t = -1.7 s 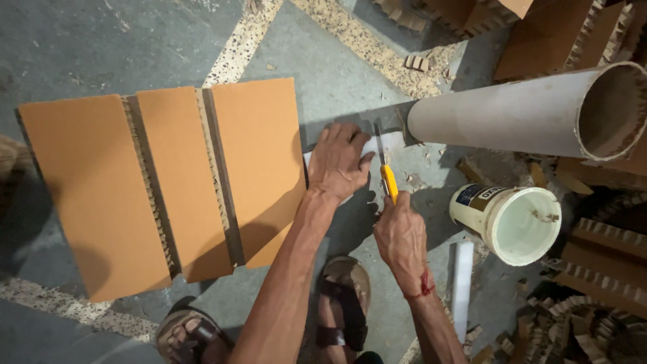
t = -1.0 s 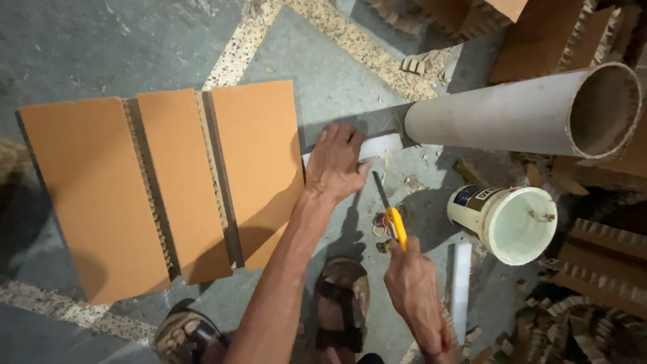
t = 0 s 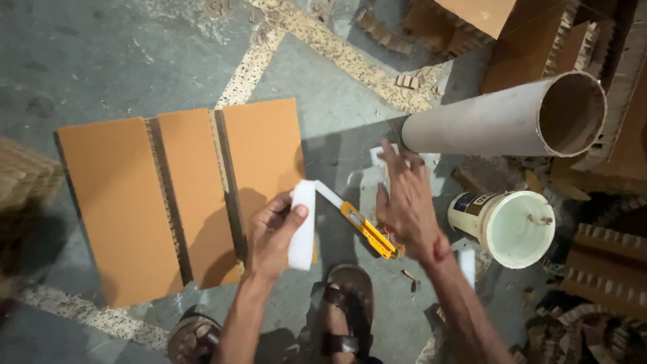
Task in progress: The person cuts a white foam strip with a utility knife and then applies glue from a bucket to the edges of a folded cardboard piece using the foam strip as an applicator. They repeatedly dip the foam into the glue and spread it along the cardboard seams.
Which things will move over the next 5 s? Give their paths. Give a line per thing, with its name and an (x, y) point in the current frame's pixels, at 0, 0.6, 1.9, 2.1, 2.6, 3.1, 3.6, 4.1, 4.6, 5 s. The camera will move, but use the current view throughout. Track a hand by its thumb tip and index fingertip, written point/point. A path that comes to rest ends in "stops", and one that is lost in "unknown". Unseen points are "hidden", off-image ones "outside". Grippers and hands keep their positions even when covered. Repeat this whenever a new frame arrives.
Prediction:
white foam applicator strip: (302, 224) (306, 237) (292, 242) (286, 236) (319, 250) (331, 266) (354, 291) (366, 304) (376, 290) (388, 287)
small white foam offcut: (383, 155) hidden outside outside stops
left hand: (303, 207)/(307, 196) (312, 221)/(316, 208) (281, 234)/(287, 206) (276, 228)/(279, 204) (302, 248)/(304, 231) (316, 263)/(317, 242) (357, 316)/(344, 300) (347, 311)/(346, 300) (325, 270)/(327, 251) (312, 252)/(316, 245)
right hand: (385, 189)/(385, 148) (396, 181)/(366, 130) outside outside outside (417, 347)/(431, 336) (362, 298)/(357, 271) (375, 310)/(363, 279) (386, 311)/(373, 280) (385, 309)/(378, 277)

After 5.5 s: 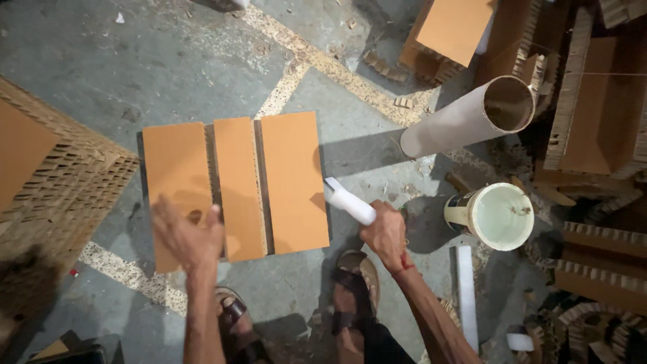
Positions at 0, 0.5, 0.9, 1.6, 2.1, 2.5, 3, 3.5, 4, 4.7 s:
yellow utility knife: (359, 207) (433, 317) (467, 334) (460, 318) stops
white foam applicator strip: (353, 206) (433, 308) (493, 318) (530, 213) (528, 216) (572, 229) (525, 223) (545, 239) (476, 265) (320, 281)
three-panel honeycomb cardboard piece: (238, 189) (246, 185) (258, 185) (260, 185) (258, 188) (259, 188) (263, 183) (264, 181) (273, 184) (274, 186)
left hand: (217, 210)/(157, 195) (210, 216)/(148, 212) (211, 225)/(177, 231) (229, 227)/(184, 223) (223, 224)/(174, 232) (197, 213)/(189, 229) (192, 207)/(196, 218) (199, 204)/(209, 217) (208, 205)/(222, 210) (213, 203)/(225, 211)
right hand: (365, 219)/(370, 212) (427, 320)/(445, 311) (473, 321)/(491, 323) (528, 214)/(558, 213) (523, 210)/(543, 218) (586, 233)/(593, 231) (531, 223)/(544, 223) (572, 240)/(561, 238) (499, 264)/(483, 256) (308, 285)/(328, 265)

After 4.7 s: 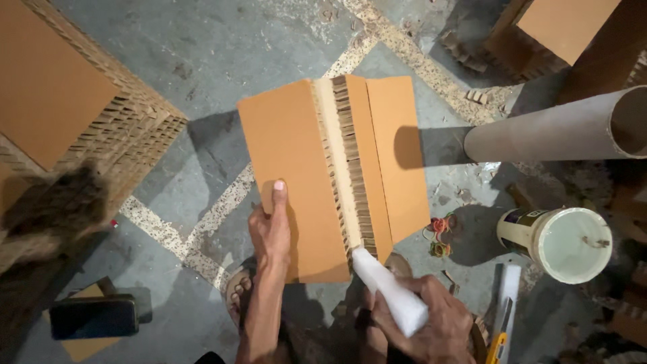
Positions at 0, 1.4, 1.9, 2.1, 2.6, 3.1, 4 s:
white foam applicator strip: (389, 291) (395, 107) (396, 233) (404, 85) (440, 238) (383, 239) (414, 100)
three-panel honeycomb cardboard piece: (342, 177) (355, 192) (361, 192) (364, 199) (358, 194) (354, 194) (364, 207)
left hand: (279, 186)/(285, 195) (301, 192)/(307, 195) (303, 195)/(307, 199) (305, 194)/(309, 201) (299, 192)/(307, 200) (297, 193)/(307, 198) (307, 196)/(314, 210)
right hand: (376, 293)/(401, 277) (379, 116)/(393, 114) (384, 228)/(394, 212) (387, 99)/(397, 102) (423, 246)/(434, 236) (382, 246)/(376, 236) (399, 99)/(410, 100)

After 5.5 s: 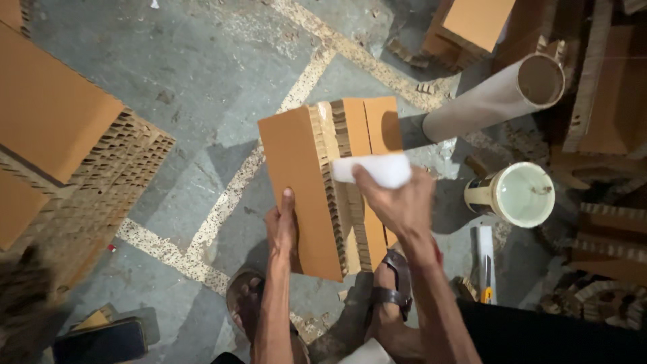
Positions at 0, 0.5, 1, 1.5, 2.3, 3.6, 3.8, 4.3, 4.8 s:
white foam applicator strip: (371, 170) (405, 269) (399, 272) (558, 250) (552, 200) (415, 212) (399, 222) (381, 236) (373, 169)
three-panel honeycomb cardboard piece: (339, 187) (335, 180) (324, 176) (321, 178) (308, 180) (323, 179) (326, 180) (330, 181) (332, 181)
left hand: (287, 192)/(302, 201) (282, 191)/(295, 198) (272, 189)/(288, 191) (272, 196)/(262, 195) (269, 200)/(251, 206) (328, 129)/(308, 101) (328, 132)/(314, 110) (316, 132)/(315, 116) (318, 137)/(318, 118)
right hand: (364, 178)/(372, 175) (389, 276)/(394, 268) (383, 284)/(387, 271) (537, 246)/(564, 249) (554, 202)/(566, 206) (432, 212)/(413, 209) (408, 222)/(403, 220) (374, 240)/(387, 232) (361, 167)/(378, 162)

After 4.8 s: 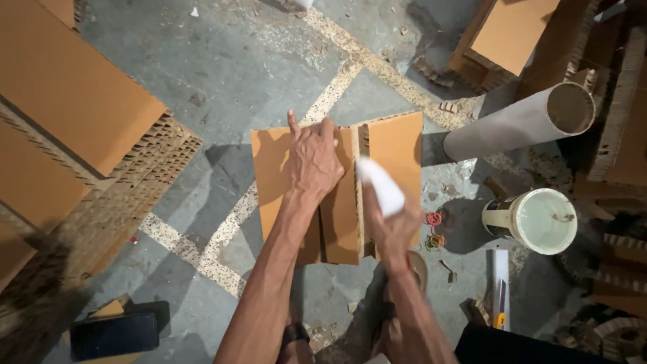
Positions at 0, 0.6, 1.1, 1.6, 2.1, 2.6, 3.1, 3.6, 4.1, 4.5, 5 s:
white foam applicator strip: (380, 186) (379, 245) (381, 174) (390, 142) (393, 252) (411, 239) (421, 214) (402, 242) (387, 249) (396, 206) (398, 217)
three-panel honeycomb cardboard piece: (339, 194) (338, 191) (345, 190) (345, 189) (347, 197) (348, 207) (345, 211) (343, 210) stops
left hand: (328, 150)/(329, 132) (329, 144)/(332, 134) (329, 146)/(335, 134) (331, 142)/(337, 132) (346, 172)/(345, 134) (344, 193)/(364, 166) (336, 200)/(358, 175) (340, 197)/(363, 174) (339, 193)/(360, 169) (337, 191)/(357, 168) (341, 190)/(359, 163)
right hand: (368, 183)/(385, 179) (373, 238)/(386, 235) (374, 182)/(385, 174) (381, 148)/(393, 138) (389, 259)/(397, 250) (407, 242)/(410, 231) (410, 205)/(432, 188) (394, 236)/(405, 220) (383, 253)/(393, 234) (391, 220)/(403, 200) (391, 231)/(402, 216)

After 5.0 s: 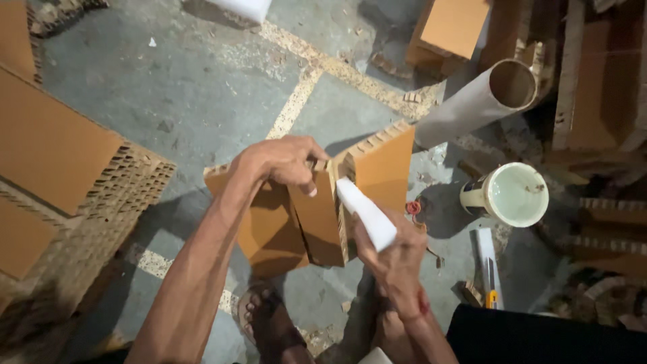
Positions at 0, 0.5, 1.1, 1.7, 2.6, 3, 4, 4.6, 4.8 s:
white foam applicator strip: (367, 213) (368, 249) (387, 228) (388, 221) (382, 210) (378, 252) (374, 245) (378, 259) (379, 230)
three-panel honeycomb cardboard piece: (315, 209) (322, 189) (315, 190) (318, 191) (318, 187) (315, 185) stops
left hand: (310, 194)/(326, 166) (327, 153)/(316, 80) (326, 257)/(331, 257) (330, 243)/(337, 252) (331, 237)/(347, 226) (333, 241)/(341, 230) stops
right hand: (361, 229)/(371, 212) (360, 254)/(370, 249) (380, 229)/(387, 228) (393, 220)/(392, 215) (375, 210)/(387, 201) (372, 254)/(382, 245) (371, 249)/(373, 243) (370, 254)/(379, 248) (366, 232)/(376, 222)

